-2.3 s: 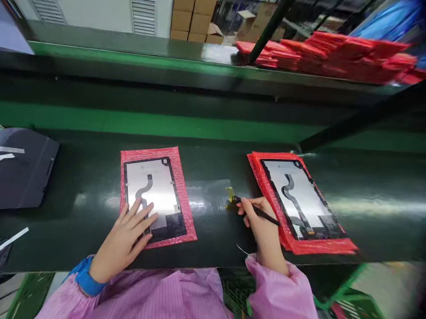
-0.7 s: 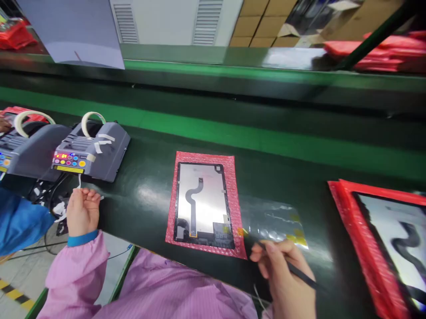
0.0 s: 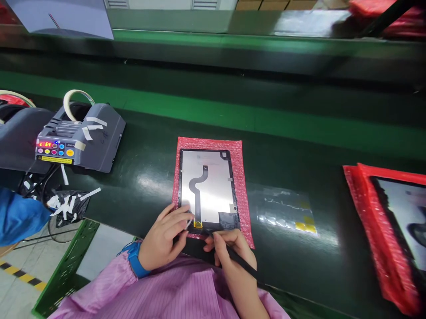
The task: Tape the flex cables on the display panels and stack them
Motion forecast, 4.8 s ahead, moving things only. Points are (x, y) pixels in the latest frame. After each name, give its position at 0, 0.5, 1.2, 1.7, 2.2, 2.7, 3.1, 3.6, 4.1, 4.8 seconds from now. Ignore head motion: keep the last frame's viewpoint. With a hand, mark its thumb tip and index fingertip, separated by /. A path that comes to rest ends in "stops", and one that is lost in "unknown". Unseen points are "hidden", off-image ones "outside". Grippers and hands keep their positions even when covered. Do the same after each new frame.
black tweezers: (233, 253) (231, 252) (281, 247) (210, 186) (232, 169) outside outside hidden (368, 230) (361, 232)
display panel on red bubble wrap: (410, 232) (410, 232) (410, 232) (410, 232) (410, 232) (410, 232) (410, 232) (381, 236) (200, 193) (205, 186)
white tape strip: (188, 222) (200, 235) (234, 234) (186, 184) hidden hidden hidden hidden hidden hidden
left hand: (183, 231)/(196, 219) (180, 237)/(203, 229) (192, 278)/(223, 244) (179, 214)/(191, 213) (181, 208)/(191, 207) (345, 279)/(366, 296) (401, 262)/(404, 276) (403, 256)/(402, 237) (195, 201)/(183, 190) (183, 186)/(178, 183)
right hand: (212, 235)/(218, 246) (210, 232)/(214, 243) (230, 230)/(263, 242) (183, 188)/(204, 187) (210, 162)/(225, 165) outside outside unknown

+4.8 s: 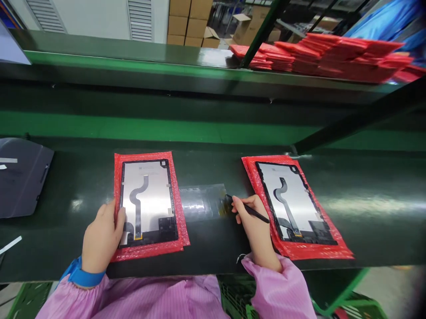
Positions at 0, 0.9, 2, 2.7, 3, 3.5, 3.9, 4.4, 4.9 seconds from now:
black tweezers: (249, 209) (199, 254) (165, 258) (167, 259) (180, 273) (149, 200) (143, 191) (160, 171) (323, 286)
small yellow tape piece: (224, 200) (165, 238) (135, 237) stops
white tape strip: outside outside (116, 255) (129, 250) (154, 286) (124, 212) (123, 200) hidden hidden
left hand: (120, 209)/(121, 205) outside/(5, 229) (117, 258)/(130, 256) (125, 254)/(141, 247) (136, 304)/(158, 296) (125, 278)/(149, 275) (124, 229)/(137, 222) (118, 230)/(135, 220) (205, 274)/(225, 287)
right hand: (232, 196)/(240, 204) (185, 240)/(195, 255) (150, 242)/(159, 256) (151, 242)/(159, 254) (152, 285)/(167, 276) (125, 212)/(150, 202) (123, 198)/(143, 192) (145, 171)/(158, 169) (286, 258)/(307, 279)

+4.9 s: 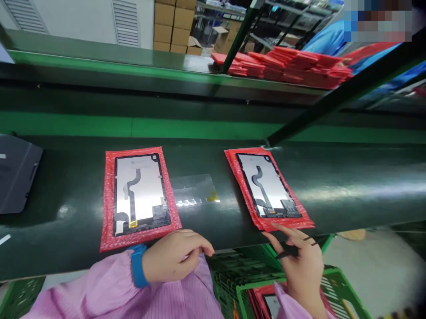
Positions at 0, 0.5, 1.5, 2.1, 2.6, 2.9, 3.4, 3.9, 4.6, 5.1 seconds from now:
black tweezers: (293, 251) (310, 249) (234, 212) (237, 215) (171, 234) (157, 233) (153, 233) (156, 232) (161, 198) (133, 175)
display panel on red bubble wrap: (266, 185) (265, 185) (138, 189) stops
small yellow tape piece: hidden hidden (212, 199) (208, 202) (141, 224) (127, 221) stops
white tape strip: hidden hidden hidden hidden outside outside (109, 221) (125, 224) (127, 218) (113, 185)
left hand: (196, 250)/(213, 258) (272, 193)/(263, 185) (117, 209)/(108, 198) (45, 209)/(61, 203) outside outside (104, 240)/(120, 222) (113, 240)/(129, 223) (127, 260)/(145, 235) (117, 216)/(131, 205)
right hand: (264, 233)/(282, 248) (278, 230)/(302, 249) (220, 202)/(222, 208) (222, 203)/(226, 215) (157, 221)/(164, 235) (142, 221)/(151, 234) (139, 221)/(145, 232) (139, 221)/(146, 232) (130, 204)/(159, 203) (112, 182)/(132, 177)

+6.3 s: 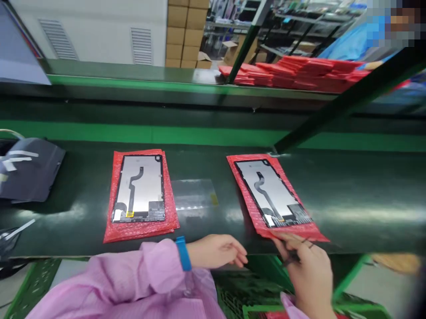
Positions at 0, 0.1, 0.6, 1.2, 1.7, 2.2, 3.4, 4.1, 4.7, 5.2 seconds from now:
black tweezers: (295, 253) (297, 258) (267, 236) (238, 215) (238, 218) (240, 217) (209, 217) (168, 227) (152, 225) (155, 229)
display panel on red bubble wrap: (272, 192) (272, 192) (249, 203) (135, 186) (136, 186) (141, 186) (134, 184) stops
small yellow tape piece: hidden hidden hidden hidden (216, 201) (216, 201) (193, 197) (142, 214) (129, 211) (132, 212)
white tape strip: outside outside outside hidden hidden hidden outside (83, 205) (116, 210) (121, 211)
left hand: (243, 255)/(245, 259) (249, 240)/(250, 246) (241, 219)/(233, 203) (124, 205)/(121, 197) (119, 196)/(106, 178) (115, 195)/(108, 181) (6, 205)/(12, 215) (88, 223)/(97, 218) (117, 227)/(129, 207) (120, 227)/(134, 212)

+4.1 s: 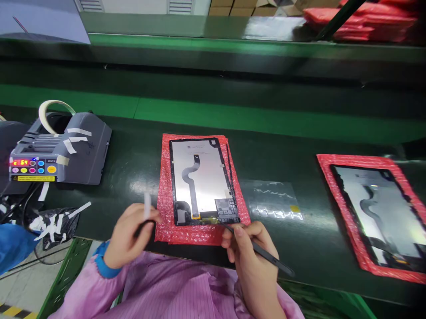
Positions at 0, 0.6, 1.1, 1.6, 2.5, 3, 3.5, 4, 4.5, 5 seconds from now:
black tweezers: (258, 249) (231, 240) (231, 242) (274, 255) (202, 171) (239, 158) (421, 302) outside (424, 259) (347, 232)
display panel on red bubble wrap: (378, 215) (378, 215) (378, 215) (378, 215) (378, 215) (378, 215) (378, 215) (376, 207) (222, 185) (187, 181)
small yellow tape piece: (213, 222) (196, 215) (197, 215) (198, 215) (198, 215) (198, 215) (198, 215) (198, 215) hidden hidden
white tape strip: (147, 205) (183, 212) (187, 212) (213, 238) (173, 168) hidden hidden hidden hidden hidden
left hand: (149, 222)/(160, 219) (177, 228)/(197, 211) (181, 228)/(199, 215) (198, 252)/(221, 243) (181, 208)/(188, 202) (196, 221)/(205, 215) (339, 297)/(353, 315) (422, 232)/(414, 228) (246, 213)/(220, 191) (176, 186)/(164, 171)
right hand: (235, 226)/(242, 244) (213, 219)/(220, 235) (209, 223)/(217, 236) (247, 233)/(241, 236) (177, 176)/(199, 174) (217, 152)/(233, 154) (390, 277)/(394, 290) outside outside/(391, 230) (325, 212)/(318, 218)

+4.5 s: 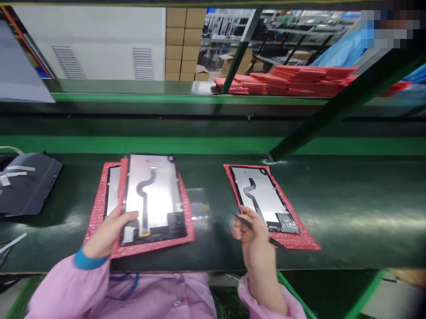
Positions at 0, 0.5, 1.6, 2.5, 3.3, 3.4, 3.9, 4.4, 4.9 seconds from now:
black tweezers: (252, 227) (229, 221) (229, 221) (170, 245) (142, 250) (143, 251) (147, 251) (139, 249) (139, 250)
display panel on red bubble wrap: (153, 199) (128, 200) (133, 201) (137, 201) stops
small yellow tape piece: (206, 207) (206, 207) (207, 208) (148, 226) (119, 229) (120, 229) (125, 230) (116, 231) (116, 231)
left hand: (143, 212)/(140, 202) (108, 203)/(103, 193) (112, 210)/(105, 194) (110, 230)/(109, 204) (114, 242)/(119, 223) (114, 243)/(120, 225) (116, 245)/(129, 236) (8, 223)/(41, 221) outside/(6, 235)
right hand: (256, 214)/(242, 212) (213, 208)/(219, 215) (212, 209)/(218, 217) (159, 228)/(166, 240) (131, 235)/(135, 247) (130, 236)/(136, 247) (135, 234)/(141, 245) (128, 248)/(128, 243) (134, 239)/(129, 242)

